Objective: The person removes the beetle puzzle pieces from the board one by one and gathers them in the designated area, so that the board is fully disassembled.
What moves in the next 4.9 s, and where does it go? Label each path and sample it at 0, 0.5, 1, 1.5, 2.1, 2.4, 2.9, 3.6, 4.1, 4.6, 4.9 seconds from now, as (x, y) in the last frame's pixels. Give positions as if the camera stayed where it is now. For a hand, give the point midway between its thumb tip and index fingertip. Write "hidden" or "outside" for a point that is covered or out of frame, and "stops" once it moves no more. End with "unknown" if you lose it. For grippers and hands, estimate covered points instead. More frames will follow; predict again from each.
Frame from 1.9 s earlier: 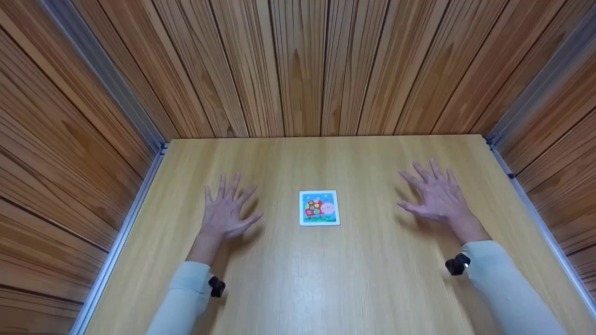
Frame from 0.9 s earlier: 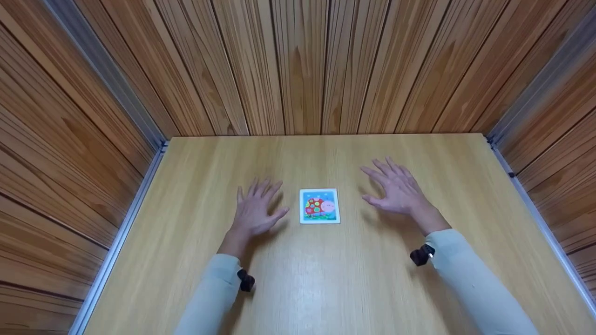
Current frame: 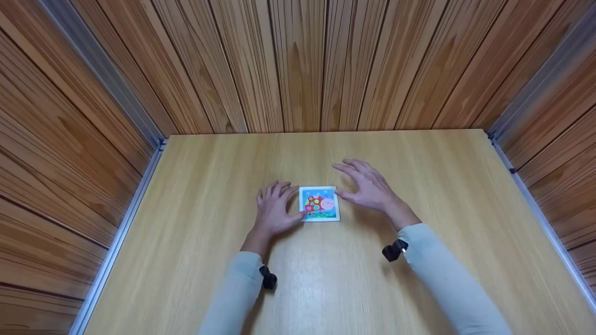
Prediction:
right hand: (339, 179) (326, 182) (318, 186) (313, 194) (314, 200) (314, 201) stops

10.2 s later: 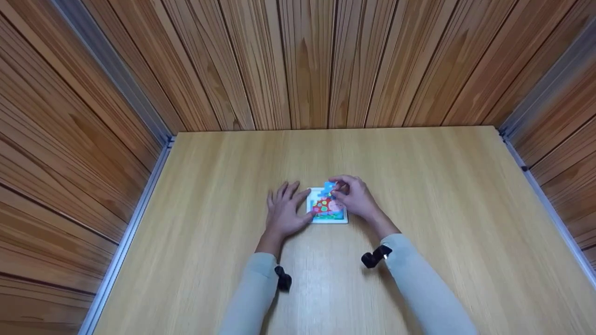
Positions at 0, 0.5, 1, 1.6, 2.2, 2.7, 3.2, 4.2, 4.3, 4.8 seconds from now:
blue sky corner puzzle piece: (330, 186) (345, 183) (358, 179) (363, 183) stops
right hand: (335, 187) (351, 183) (365, 181) (369, 183) (369, 184) (369, 184) (367, 184) (342, 189) (340, 189) (327, 192)

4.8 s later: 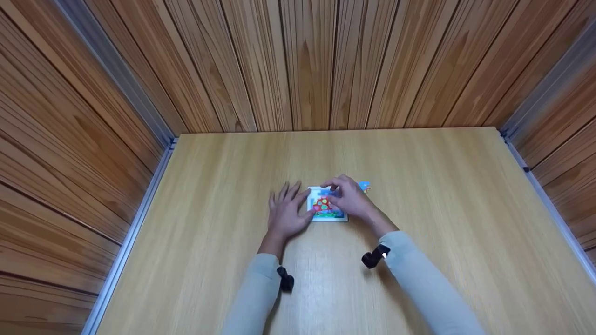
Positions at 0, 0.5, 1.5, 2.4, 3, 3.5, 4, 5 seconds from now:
blue and red spotted puzzle piece: (317, 203) (317, 203) (316, 202) (318, 202) (318, 202) (319, 201) (323, 196) (345, 191)
right hand: (329, 193) (323, 197) (320, 204) (322, 204) (319, 204) (319, 205) (324, 198) (348, 191)

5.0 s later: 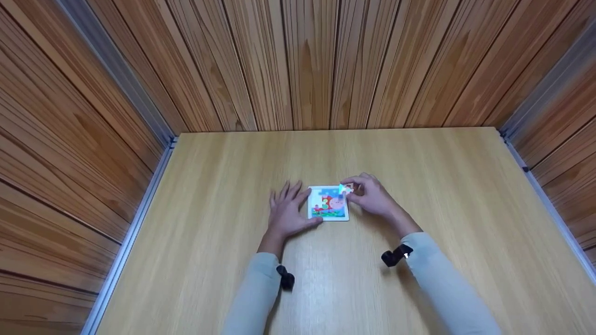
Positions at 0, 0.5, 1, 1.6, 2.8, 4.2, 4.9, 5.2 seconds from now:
blue and red spotted puzzle piece: (346, 190) (357, 187) (371, 187) (370, 196) (368, 201) hidden (369, 201) (369, 201)
right hand: (349, 190) (359, 188) (371, 189) (374, 197) (372, 202) (345, 204) (327, 207) (324, 209)

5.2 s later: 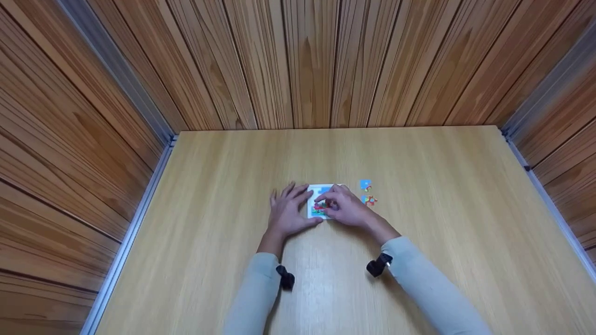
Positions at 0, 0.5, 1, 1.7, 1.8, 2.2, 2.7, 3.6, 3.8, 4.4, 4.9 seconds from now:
green and red corner puzzle piece: (318, 210) (318, 210) (317, 211) (318, 209) (318, 209) (318, 209) (319, 208) (319, 207) (322, 206) (330, 204) (340, 203)
right hand: (324, 208) (323, 210) (323, 211) (323, 210) (324, 209) (325, 209) (325, 208) (327, 206) (329, 204) (336, 201) (345, 198)

